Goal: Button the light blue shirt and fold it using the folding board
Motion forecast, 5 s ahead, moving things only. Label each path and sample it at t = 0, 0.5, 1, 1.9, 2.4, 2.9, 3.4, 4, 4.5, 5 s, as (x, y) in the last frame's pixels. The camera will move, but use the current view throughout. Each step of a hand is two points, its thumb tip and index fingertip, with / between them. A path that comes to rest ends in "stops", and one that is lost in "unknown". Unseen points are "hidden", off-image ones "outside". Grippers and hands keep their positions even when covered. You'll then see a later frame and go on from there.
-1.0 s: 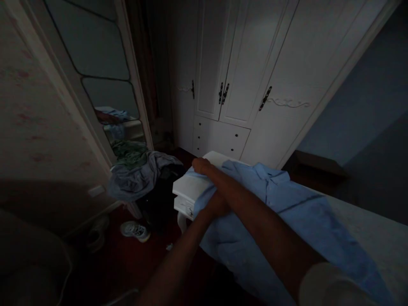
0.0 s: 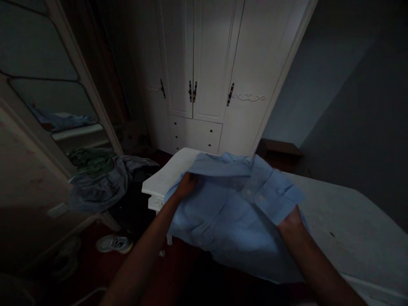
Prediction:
left hand: (199, 179)/(200, 171) (191, 177)/(192, 180) (185, 170)/(182, 176) (186, 170)/(181, 173) (184, 169)/(182, 176) (186, 174)/(182, 177) (187, 174)/(181, 176) (185, 174)/(182, 179) (181, 173)/(184, 174) (183, 174)/(183, 173)
right hand: (276, 172)/(259, 168) (241, 246)/(243, 226) (232, 259)/(229, 254) (270, 285)/(255, 281) (239, 267)/(243, 275) (280, 281)/(272, 292) (216, 163)/(215, 165) (200, 154)/(203, 158) (204, 153)/(206, 154) (210, 157)/(210, 154)

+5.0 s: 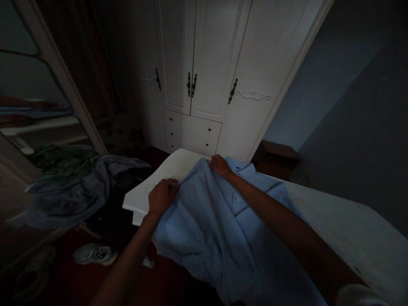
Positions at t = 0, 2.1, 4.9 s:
light blue button-up shirt: (233, 225) (250, 232) (250, 232)
left hand: (177, 185)/(177, 182) (225, 161)/(223, 162) (217, 158)/(216, 161)
right hand: (209, 163)/(209, 159) (300, 181)/(293, 176) (268, 163)/(267, 160)

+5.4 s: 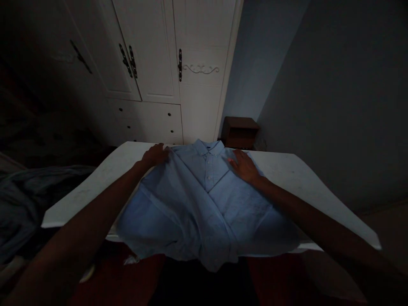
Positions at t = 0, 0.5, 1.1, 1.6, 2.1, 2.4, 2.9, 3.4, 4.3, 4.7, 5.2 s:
light blue button-up shirt: (209, 202) (209, 204) (209, 210) (210, 212) (210, 214) (211, 216) (209, 218) (209, 219) (210, 215) (209, 215) (209, 210)
right hand: (229, 159)/(231, 152) (272, 191)/(275, 181) (290, 218)/(299, 225) (298, 220)/(297, 217) (278, 272)/(278, 276) (231, 248)/(232, 235) (231, 239)/(227, 240) (231, 232)/(230, 222) (231, 228)/(227, 217) (231, 247)/(227, 224) (245, 275)/(243, 260)

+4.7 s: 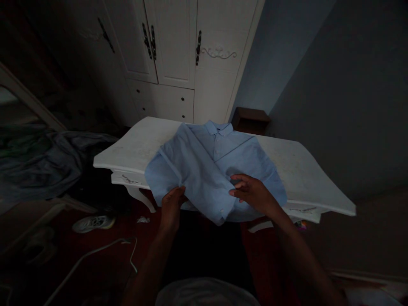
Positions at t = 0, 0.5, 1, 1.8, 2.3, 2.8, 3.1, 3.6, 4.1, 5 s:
light blue button-up shirt: (214, 173) (215, 171) (215, 173) (213, 172) (213, 172) (211, 171) (214, 175) (217, 189) (215, 190) (212, 205)
left hand: (186, 186)/(185, 192) (208, 214)/(207, 207) (211, 221)/(210, 219) (159, 203)/(145, 197) unknown
right hand: (229, 191)/(228, 180) (238, 215)/(237, 208) (223, 227)/(221, 209) (260, 224)/(263, 217) (260, 224)/(260, 221) (257, 235)/(255, 229) (256, 233)/(258, 224) (257, 225)/(251, 221) (282, 222)/(273, 214) (276, 187)/(288, 189)

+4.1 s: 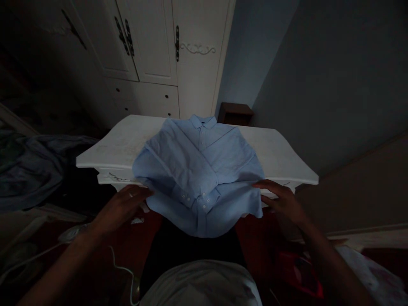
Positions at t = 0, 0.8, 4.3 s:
light blue button-up shirt: (200, 174) (197, 186) (199, 158)
left hand: (140, 199)/(154, 194) (149, 187)/(161, 187) (137, 155)/(144, 163)
right hand: (258, 194)/(252, 189) (250, 164)/(260, 165) (254, 156)/(245, 160)

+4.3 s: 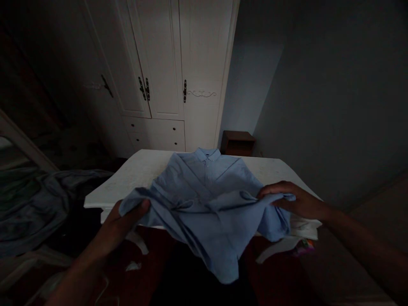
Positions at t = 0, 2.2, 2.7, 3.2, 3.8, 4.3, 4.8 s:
light blue button-up shirt: (207, 202) (208, 178) (208, 181) (207, 177) stops
left hand: (147, 202)/(153, 207) (176, 144)/(172, 148) (173, 147)/(169, 147) (166, 163)/(162, 168) (158, 175)/(154, 179) (155, 194)/(150, 187) (148, 193)/(146, 188)
right hand: (264, 204)/(255, 204) (243, 153)/(246, 152) unknown

